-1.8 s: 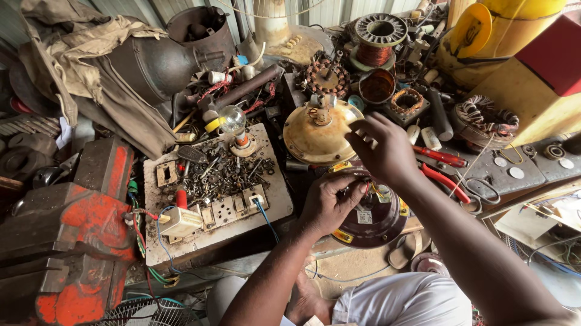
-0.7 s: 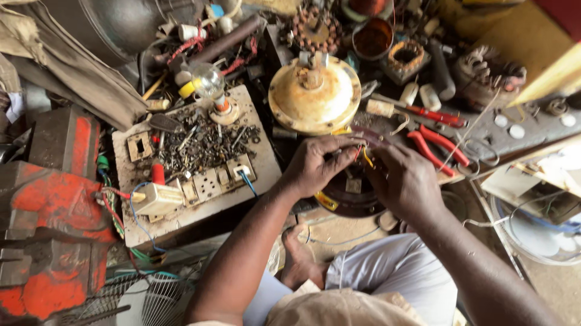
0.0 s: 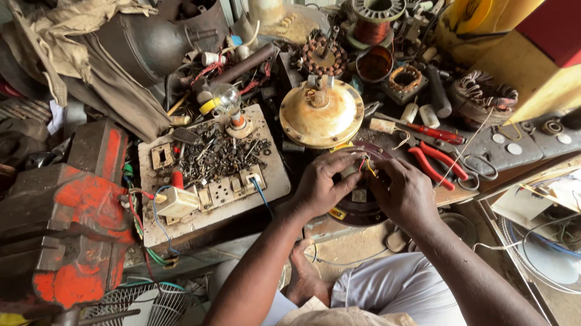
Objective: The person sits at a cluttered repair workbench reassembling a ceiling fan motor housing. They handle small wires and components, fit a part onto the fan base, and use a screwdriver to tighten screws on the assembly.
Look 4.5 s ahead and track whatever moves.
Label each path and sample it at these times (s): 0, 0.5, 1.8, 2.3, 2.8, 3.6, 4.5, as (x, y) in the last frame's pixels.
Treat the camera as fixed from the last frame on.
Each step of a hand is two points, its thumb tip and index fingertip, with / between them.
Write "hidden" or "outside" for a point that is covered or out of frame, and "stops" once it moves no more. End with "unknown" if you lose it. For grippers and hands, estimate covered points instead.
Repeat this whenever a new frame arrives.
maroon ceiling fan motor housing: (361, 187) (366, 186) (362, 184) (356, 183) (353, 186) stops
cream ceiling fan motor housing: (321, 112) (321, 112) (457, 33) (447, 57) (431, 57) stops
left hand: (359, 175)/(363, 154) (356, 182)/(359, 158) (360, 184)/(363, 158) (354, 195)/(358, 163) (351, 195)/(357, 166) (340, 182)/(343, 162) (335, 181)/(335, 164)
right hand: (372, 179)/(377, 165) (365, 124)/(369, 108) outside (458, 5)/(463, 15) (460, 9)/(468, 11) (390, 226)/(391, 213) (362, 175)/(360, 161)

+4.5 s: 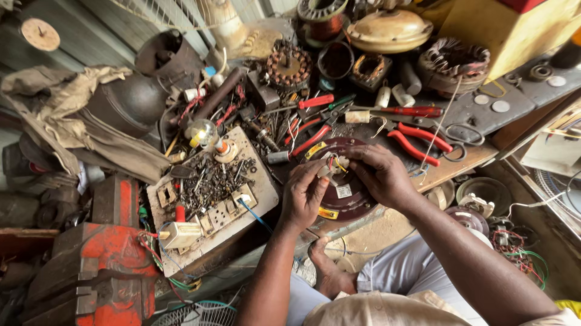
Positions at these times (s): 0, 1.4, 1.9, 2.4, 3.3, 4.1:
long red-handled screwdriver: (401, 110) (401, 110) (401, 110) (396, 112) (425, 220) (417, 229)
off-white plastic shaft fitting: (334, 166) (346, 157) (343, 161) (342, 160) (342, 164) (339, 164)
left hand: (326, 179)/(324, 162) (340, 169)/(333, 158) (344, 176)/(335, 159) (344, 174)/(332, 157) (328, 171)/(330, 158) (333, 179)/(326, 156)
right hand: (353, 166)/(348, 154) (373, 175)/(367, 166) (427, 113)/(422, 103) (418, 116)/(419, 103) (444, 249)/(445, 234) (440, 259)/(439, 243)

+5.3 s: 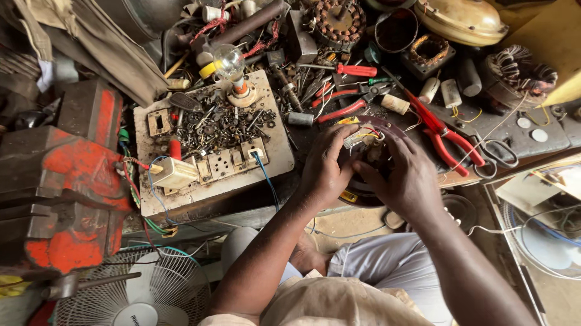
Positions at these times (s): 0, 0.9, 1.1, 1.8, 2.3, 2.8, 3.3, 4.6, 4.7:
off-white plastic shaft fitting: (358, 139) (378, 124) (375, 124) (379, 134) (383, 136) (381, 133) hidden hidden hidden
left hand: (354, 154)/(354, 126) (370, 132)/(375, 111) (367, 138)/(380, 112) (384, 136)/(387, 123) (386, 135)/(380, 126) (397, 145)/(381, 129) (396, 129)/(370, 132) (393, 138)/(371, 129) (390, 138)/(371, 129)
right hand: (365, 165)/(384, 134) (377, 150)/(389, 124) (378, 150)/(389, 123) (370, 151)/(376, 141) (371, 152)/(373, 137) (366, 154)/(372, 136) (368, 159)/(371, 137) (362, 163)/(367, 149) (362, 162)/(367, 148)

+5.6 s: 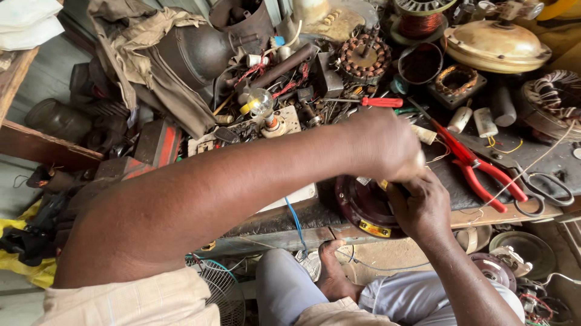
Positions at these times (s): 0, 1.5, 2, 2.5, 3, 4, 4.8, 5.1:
maroon ceiling fan motor housing: (374, 201) (383, 189) (380, 182) (378, 189) (375, 191) (379, 196) (392, 207) (392, 207)
off-white plastic shaft fitting: (418, 161) hidden hidden hidden hidden (272, 159) stops
thin metal pin: hidden hidden hidden hidden hidden (421, 251) (392, 199) (392, 197)
left hand: (415, 173)/(391, 163) (345, 115)/(347, 119) (340, 122)/(339, 121) (341, 129)/(333, 124) (330, 154)/(324, 141) (377, 176)/(386, 161) (382, 180)/(388, 169) (381, 182)/(387, 171)
right hand: (385, 186)/(391, 178) (384, 183)/(400, 180) (378, 179)/(395, 173) (383, 185)/(376, 177) (415, 188)/(416, 165) (420, 261)/(411, 234) (399, 224)/(402, 209) (394, 223)/(398, 206)

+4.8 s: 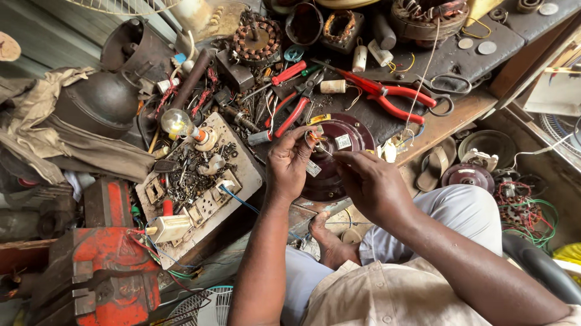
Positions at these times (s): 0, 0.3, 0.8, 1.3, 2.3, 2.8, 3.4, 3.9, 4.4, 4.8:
right hand: (340, 170)/(337, 155) (337, 170)/(333, 154) (341, 165)/(334, 150) (343, 166)/(332, 149) (344, 161)/(335, 144) (348, 161)/(333, 144) (346, 161)/(334, 145) (359, 156)/(332, 144) (364, 216)/(339, 209) (383, 207)/(368, 194)

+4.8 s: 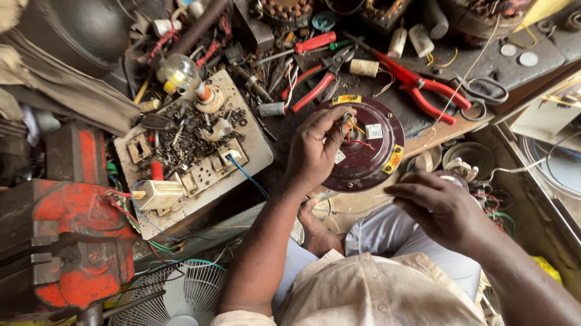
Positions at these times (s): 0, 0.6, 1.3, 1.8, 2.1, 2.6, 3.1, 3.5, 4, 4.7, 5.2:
thin metal pin: hidden (406, 186) (421, 155) (400, 142) (395, 144) (392, 147) (374, 170) (380, 157) (388, 141) (357, 139) (358, 136)
left hand: (348, 122)/(351, 109) (350, 145)/(341, 137) (357, 140)/(350, 133) (359, 145)/(358, 134) (362, 152)/(364, 141) (358, 153)/(363, 141) (360, 158)/(364, 142) (364, 165)/(366, 151) (360, 167)/(360, 154) (343, 123)/(341, 109) (344, 124)/(342, 112)
right hand: (400, 204)/(387, 189) (421, 198)/(415, 186) (408, 166)/(396, 155) (386, 146)/(373, 151) (379, 157)/(369, 158) (378, 159)/(370, 158) (371, 167)/(373, 150) (385, 176)/(377, 155) (406, 160)/(400, 142) (369, 156)/(368, 144) (370, 152)/(366, 140)

